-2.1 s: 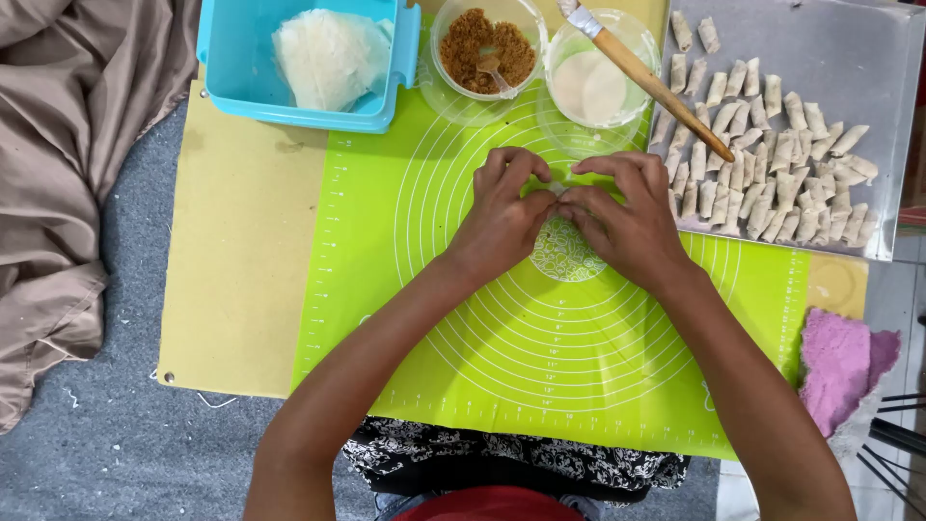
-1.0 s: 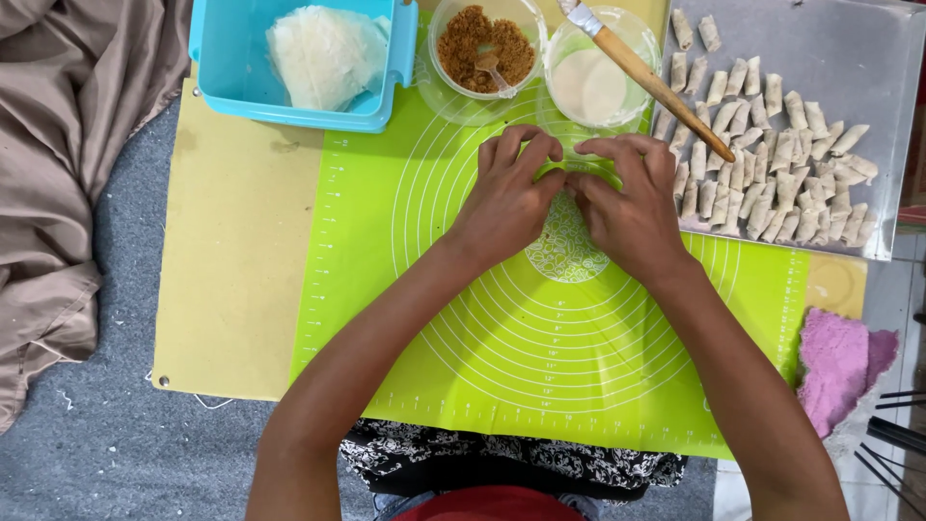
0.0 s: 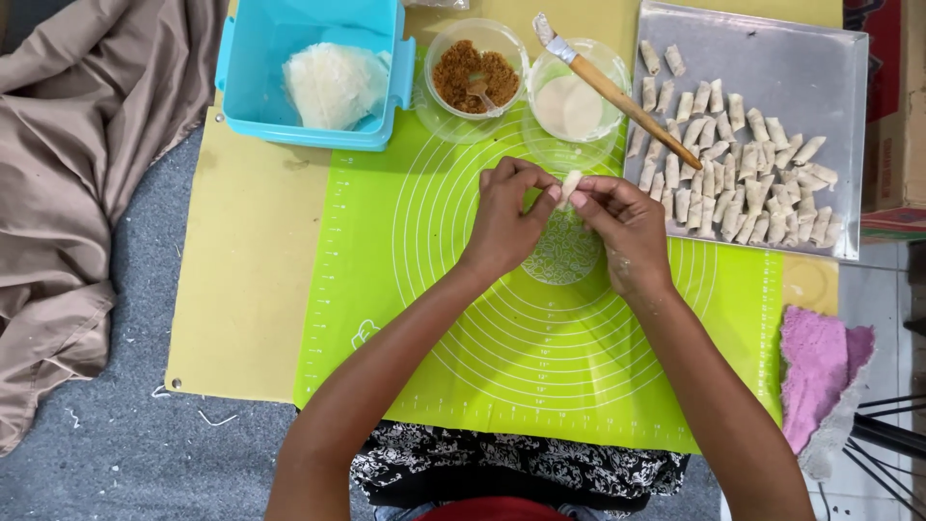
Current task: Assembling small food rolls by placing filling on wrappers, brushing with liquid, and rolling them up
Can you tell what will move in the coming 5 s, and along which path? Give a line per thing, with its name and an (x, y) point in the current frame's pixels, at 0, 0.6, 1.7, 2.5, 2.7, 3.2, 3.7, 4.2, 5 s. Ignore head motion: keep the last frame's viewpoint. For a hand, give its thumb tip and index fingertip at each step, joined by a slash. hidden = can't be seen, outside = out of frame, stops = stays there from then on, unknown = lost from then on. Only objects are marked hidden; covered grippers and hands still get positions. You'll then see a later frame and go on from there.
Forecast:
small filled pastry roll: (570, 187) (770, 191) hidden hidden hidden hidden hidden hidden hidden
thin white triangular wrapper: hidden hidden hidden hidden hidden (186, 69) (198, 49) (489, 213) (521, 209)
thin white triangular wrapper: hidden hidden hidden hidden hidden hidden (321, 68) (506, 221) (526, 227)
left hand: (555, 195)/(557, 194) (711, 227)/(741, 204) (617, 248)/(629, 237) (260, 113)/(259, 101) (267, 119)/(267, 111) (266, 120)/(270, 117) (287, 107)/(267, 85) (503, 213)/(506, 195) (529, 234)/(517, 226)
right hand: (575, 197)/(582, 184) (763, 201)/(786, 200) (709, 222)/(708, 220) (315, 101)/(311, 91) (305, 110)/(313, 91) (323, 99)/(332, 93) (366, 75)/(363, 66) (563, 205)/(551, 194) (555, 231)/(552, 224)

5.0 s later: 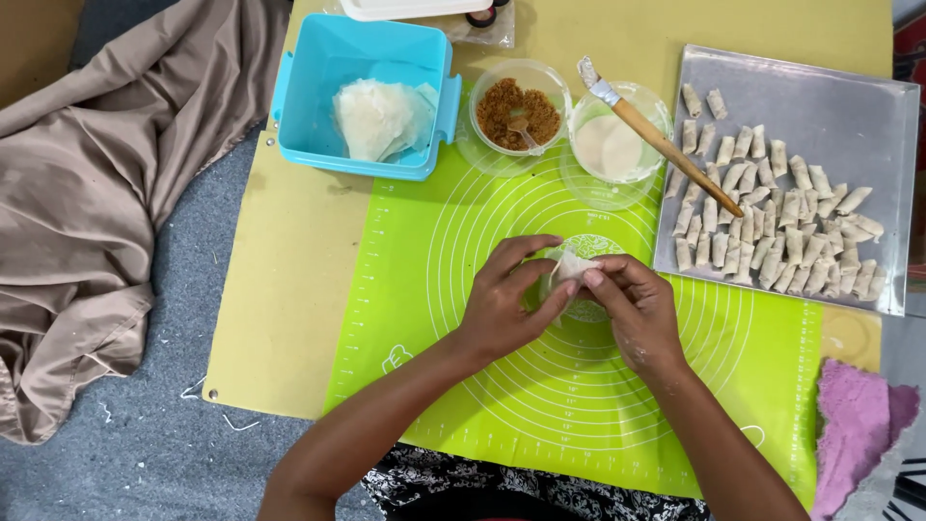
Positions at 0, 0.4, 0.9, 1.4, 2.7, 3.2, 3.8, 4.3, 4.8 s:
thin white triangular wrapper: (573, 271) (590, 273) (595, 263) (576, 310) (515, 307) (515, 307) (515, 307) (583, 279) (571, 283)
thin white triangular wrapper: (566, 272) (549, 270) (534, 250) (526, 245) (386, 138) (376, 108) (376, 118) stops
left hand: (571, 283)/(558, 274) (543, 259)/(556, 255) (513, 234)/(529, 234) (502, 230)/(517, 232) (359, 163)/(315, 102) (365, 131)/(359, 98) (518, 211)/(526, 193) (557, 288)/(558, 276) (538, 250)/(543, 248)
right hand: (593, 275)/(589, 268) (620, 255)/(621, 251) (643, 241)/(642, 241) (595, 268)/(572, 270) (400, 138)/(422, 109) (378, 132)/(375, 120) (588, 221)/(590, 205) (603, 293)/(600, 274) (590, 241)/(589, 227)

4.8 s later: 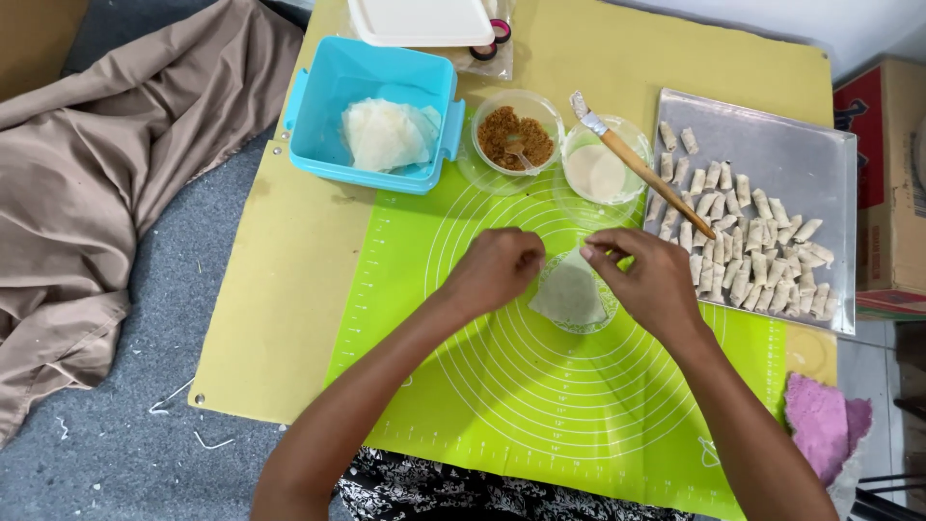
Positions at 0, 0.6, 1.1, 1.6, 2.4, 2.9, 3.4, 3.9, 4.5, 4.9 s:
small clear plastic spoon: (521, 156) (524, 161) (543, 153) (542, 161) (537, 169) (545, 160) (611, 256) (607, 292) (606, 297) (615, 289)
left hand: (537, 263)/(542, 261) (503, 165)/(509, 181) (493, 173)/(499, 190) (489, 171)/(497, 192) (490, 171)/(499, 191) (481, 179)/(497, 187) (510, 251)/(514, 227) (554, 307)/(562, 283) stops
right hand: (587, 254)/(587, 240) (535, 172)/(541, 167) (569, 151)/(568, 138) (569, 157)/(569, 148) (561, 167)/(563, 158) (578, 163)/(583, 154) (654, 256)/(657, 246) (642, 299)/(645, 289) (641, 300)/(644, 294) (653, 297)/(657, 291)

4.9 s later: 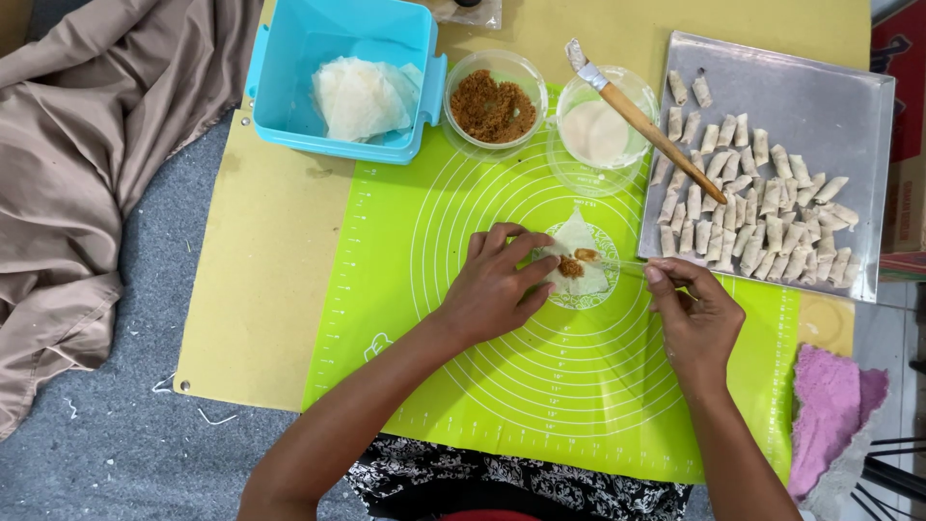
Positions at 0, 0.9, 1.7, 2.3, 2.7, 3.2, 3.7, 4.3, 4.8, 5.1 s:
small clear plastic spoon: (612, 262) (568, 182) (494, 121) stops
wooden-handled brush: (645, 126) (645, 126) (645, 126) (655, 121) (745, 155) (690, 165) (744, 172) (739, 197) (714, 201) (717, 202)
left hand: (549, 284)/(556, 264) (518, 225)/(518, 216) (500, 154)/(505, 170) (579, 155)/(576, 170) (578, 157)/(572, 174) (577, 161)/(574, 177) (574, 161)/(574, 175) (568, 171)/(572, 174) (557, 245)/(553, 220) (559, 247)/(554, 217)
right hand: (651, 272)/(656, 265) (616, 190)/(621, 175) (605, 184)/(601, 179) (710, 143)/(696, 153) (784, 163)/(776, 159) (728, 162)/(714, 167) (811, 167)/(799, 175) (804, 179)/(798, 187) (761, 182)/(757, 187) (763, 184)/(759, 189)

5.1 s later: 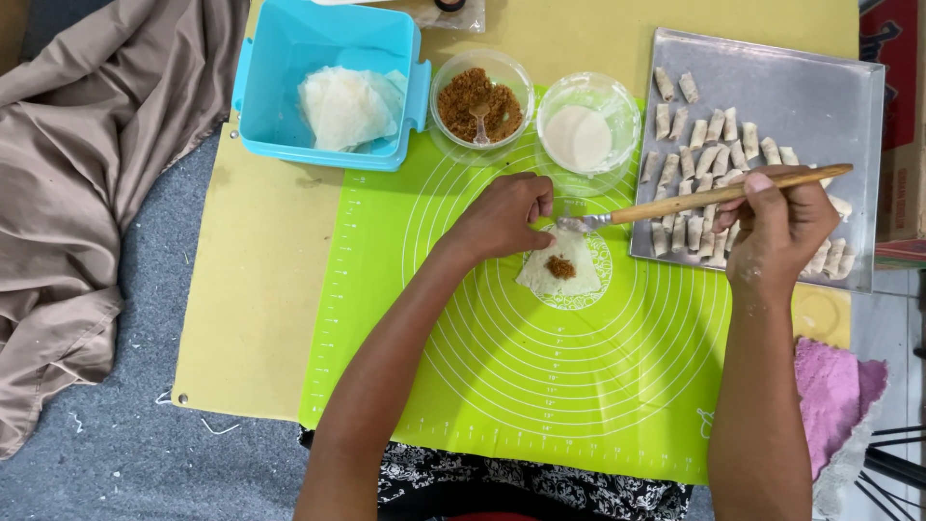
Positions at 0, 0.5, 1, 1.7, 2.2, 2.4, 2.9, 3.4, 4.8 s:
wooden-handled brush: (705, 198) (725, 196) (705, 195) (757, 177) (648, 135) (627, 130) (623, 132) stops
left hand: (549, 248)/(543, 219) (548, 246)/(541, 219) (547, 246)/(541, 220) (549, 244)/(541, 220) (553, 161)/(546, 180) (552, 165)/(552, 173) (561, 191)/(558, 186) (533, 227)/(535, 221) (544, 291)/(554, 281)
right hand: (749, 179)/(746, 184) (778, 175)/(773, 183) (753, 177)/(751, 184) (833, 169)/(819, 173) (705, 162)/(699, 160) (687, 163)/(672, 162) (679, 172)/(655, 170) (509, 291)/(527, 280) (578, 281)/(579, 281)

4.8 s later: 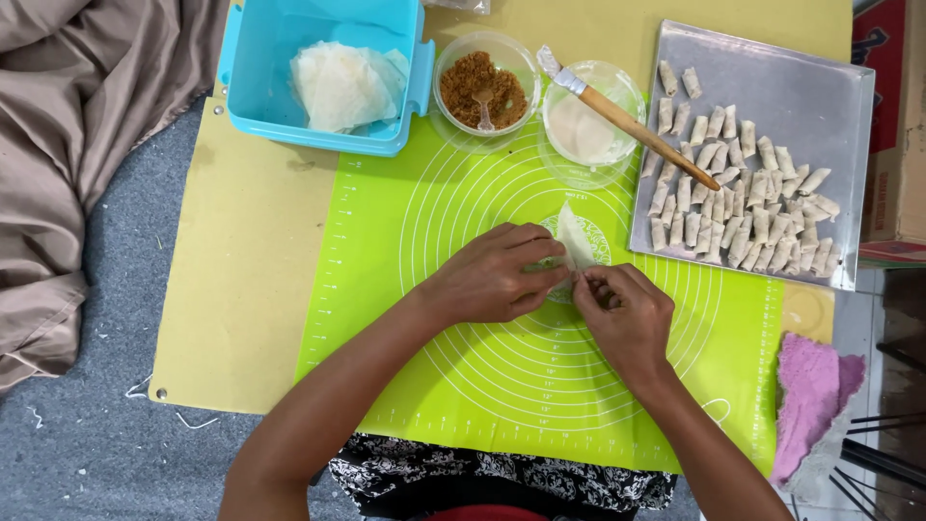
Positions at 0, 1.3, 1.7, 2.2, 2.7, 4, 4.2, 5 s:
left hand: (551, 285)/(562, 276) (539, 290)/(548, 276) (537, 288)/(556, 277) (539, 284)/(553, 275) (557, 276)/(553, 275) (556, 262)/(550, 264) (558, 258)/(554, 262) (551, 254)/(551, 259)
right hand: (583, 276)/(585, 276) (565, 277)/(563, 270) (575, 275)/(565, 264) (585, 260)/(576, 244) (586, 269)/(577, 252) (583, 259)/(579, 248) (582, 268)/(577, 265) (581, 259)/(573, 260)

